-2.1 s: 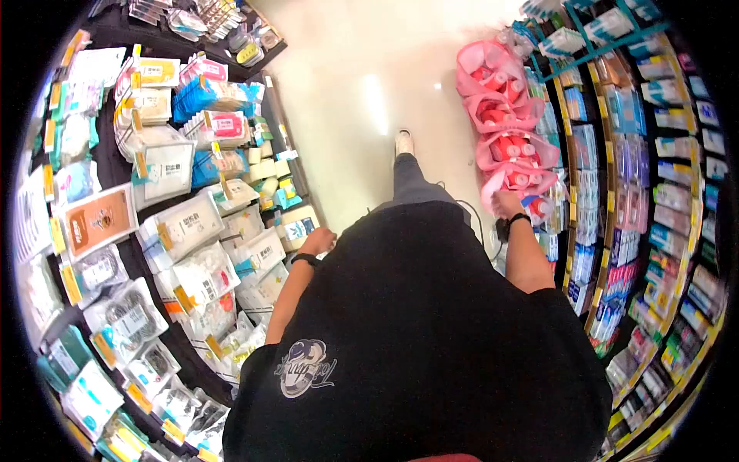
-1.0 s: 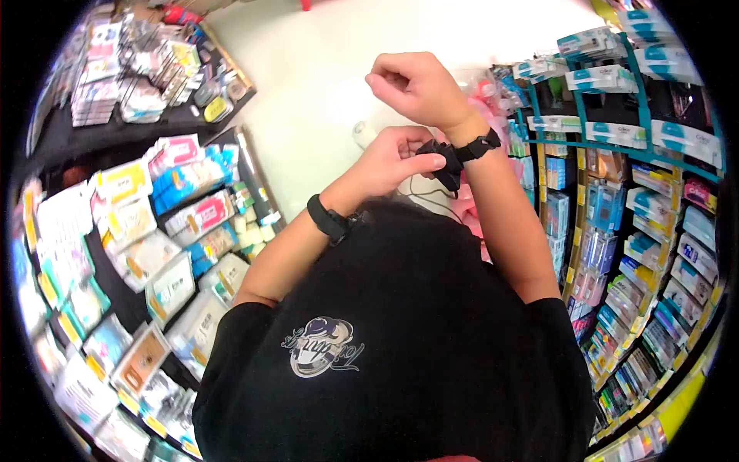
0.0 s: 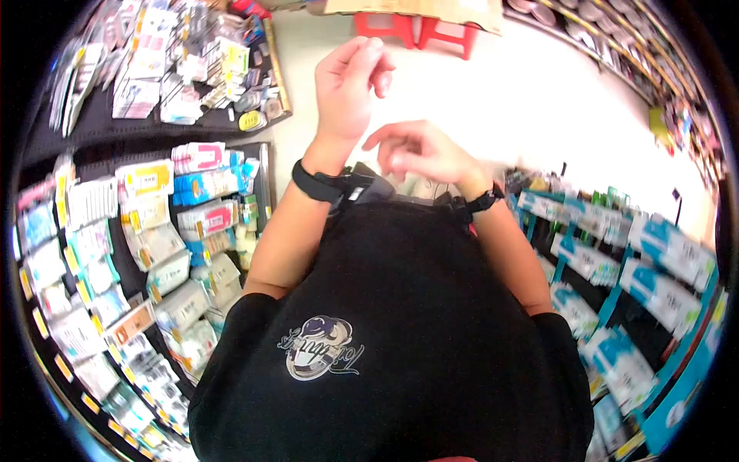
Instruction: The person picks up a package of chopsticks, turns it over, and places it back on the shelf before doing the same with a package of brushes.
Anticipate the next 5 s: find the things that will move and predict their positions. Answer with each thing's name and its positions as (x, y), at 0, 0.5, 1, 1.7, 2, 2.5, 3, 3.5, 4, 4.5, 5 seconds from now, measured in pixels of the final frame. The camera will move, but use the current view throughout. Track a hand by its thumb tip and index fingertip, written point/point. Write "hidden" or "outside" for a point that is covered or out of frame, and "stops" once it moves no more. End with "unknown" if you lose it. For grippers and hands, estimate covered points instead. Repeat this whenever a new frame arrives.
left hand: (375, 45)/(390, 63) (301, 12)/(304, 15) (287, 49)/(286, 55) (247, 61)/(251, 68) (234, 33)/(237, 39) outside outside outside unknown
right hand: (385, 158)/(370, 152) (294, 94)/(296, 92) (414, 83)/(426, 88) outside outside outside unknown

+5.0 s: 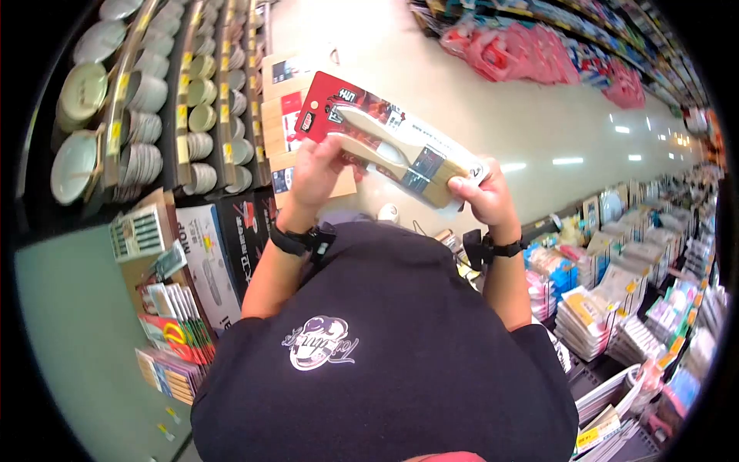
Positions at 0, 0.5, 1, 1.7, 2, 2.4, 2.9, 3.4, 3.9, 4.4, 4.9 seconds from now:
red and white package of two brushes: (390, 143) (521, 128) (551, 70) (610, 90) (627, 95) (636, 91) (646, 64) (656, 83) (665, 99) (671, 133) (681, 141)
left hand: (332, 134)/(356, 135) (476, 82)/(489, 87) (524, 28)/(524, 31) (604, 52)/(605, 58) (622, 59)/(620, 62) (626, 55)/(626, 59) (651, 54)/(648, 55) (666, 81)/(664, 83) (679, 99)/(676, 102) (677, 125)/(674, 128) (684, 127)/(681, 130)
right hand: (451, 180)/(444, 183) (571, 163)/(565, 151) (588, 93)/(583, 88) (634, 117)/(631, 115) (647, 125)/(646, 123) (656, 115)/(652, 112) (665, 106)/(663, 104) (664, 92)/(661, 90) (673, 106)/(671, 106) (686, 141)/(682, 139) (693, 145)/(691, 145)

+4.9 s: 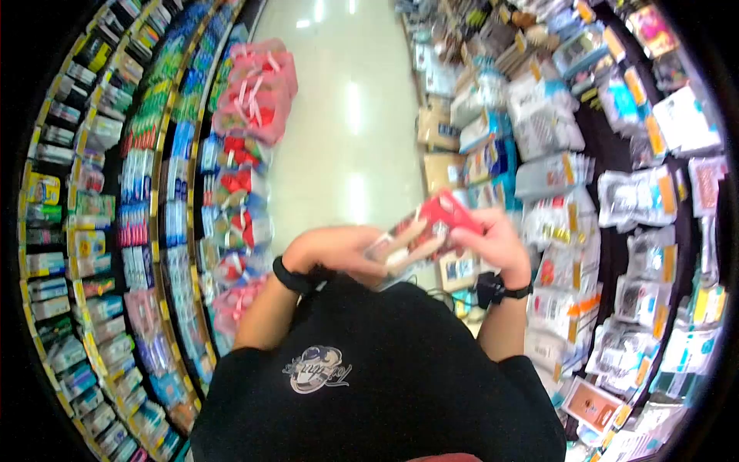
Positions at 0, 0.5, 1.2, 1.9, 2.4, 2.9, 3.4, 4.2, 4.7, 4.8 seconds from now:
red and white package of two brushes: (418, 238) (412, 103) outside outside outside outside outside outside outside outside
left hand: (385, 277)/(389, 263) (281, 100)/(284, 94) (337, 19)/(336, 25) outside/(365, 3) outside outside outside outside outside outside
right hand: (454, 234)/(450, 237) (480, 53)/(460, 51) outside outside outside outside outside outside outside outside

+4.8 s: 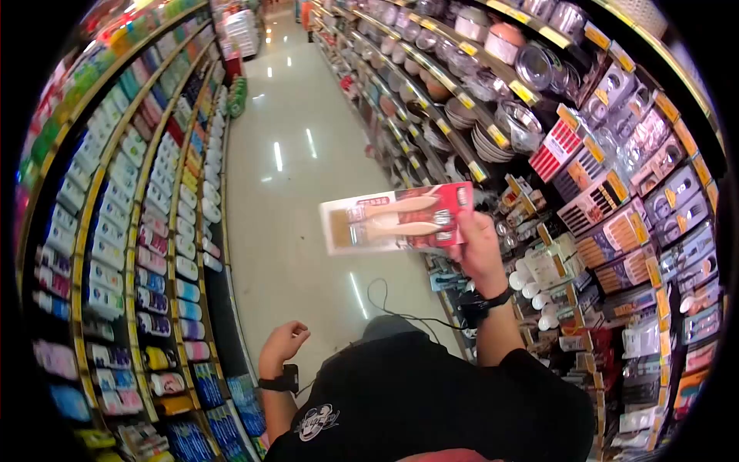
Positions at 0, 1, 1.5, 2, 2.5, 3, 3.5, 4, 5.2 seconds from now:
red and white package of two brushes: (397, 218) (378, 130) (411, 162) (473, 311) (439, 340) outside outside outside (551, 425)
left hand: (308, 335)/(304, 332) (329, 196)/(328, 198) (351, 187)/(350, 187) (339, 222)/(341, 224) (364, 256)/(366, 255) (407, 325)/(411, 320) (426, 382)/(425, 380) (491, 408)/(487, 406) (555, 419)/(557, 414)
right hand: (463, 211)/(447, 229) (428, 134)/(420, 147) (446, 181)/(436, 183) (448, 336)/(435, 318) (437, 396)/(427, 386) outside outside outside (581, 438)/(578, 435)

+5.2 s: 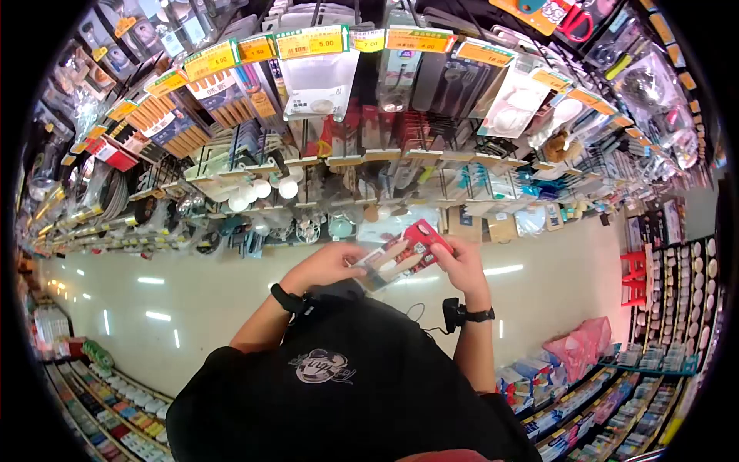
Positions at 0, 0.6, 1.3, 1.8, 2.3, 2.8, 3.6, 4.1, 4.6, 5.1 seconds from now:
red and white package of two brushes: (401, 255) (362, 207) (380, 181) (378, 176) (348, 140) hidden hidden hidden hidden hidden
left hand: (365, 275)/(368, 262) (343, 224)/(341, 218) (361, 195)/(360, 190) (362, 190)/(360, 185) (358, 164)/(353, 159) (368, 245)/(365, 247) (456, 280)/(450, 276) (548, 258)/(544, 258) (543, 251)/(540, 250) (588, 259)/(583, 259)
right hand: (433, 247)/(429, 245) (398, 170)/(396, 158) (391, 168)/(388, 162) (378, 173)/(379, 162) (413, 282)/(414, 287) (448, 333)/(443, 335) (484, 362)/(478, 364) (552, 347)/(546, 346) (630, 358)/(628, 357) (701, 320)/(700, 322)

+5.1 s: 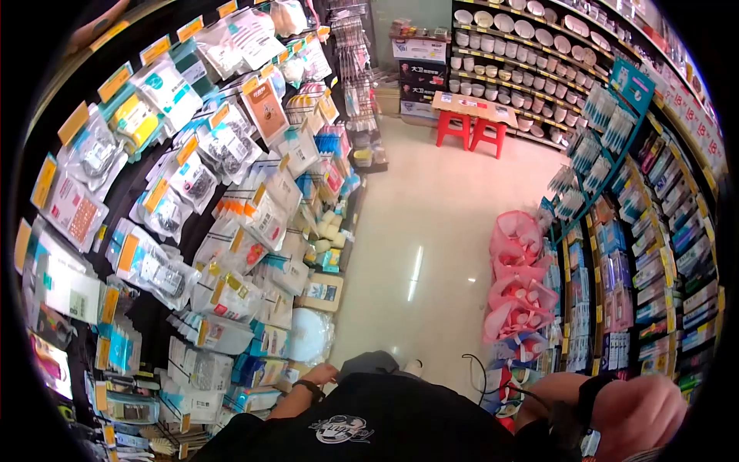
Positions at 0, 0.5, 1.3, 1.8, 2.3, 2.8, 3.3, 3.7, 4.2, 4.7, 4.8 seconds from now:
left hand: (338, 372)/(337, 375) (333, 330)/(334, 333) (358, 233)/(359, 234) (373, 200)/(371, 203) (368, 158)/(366, 159) (388, 128)/(387, 132) (397, 114)/(394, 117) (406, 91)/(405, 94) (404, 35)/(400, 32) (404, 21)/(396, 16) (405, 21)/(396, 15)

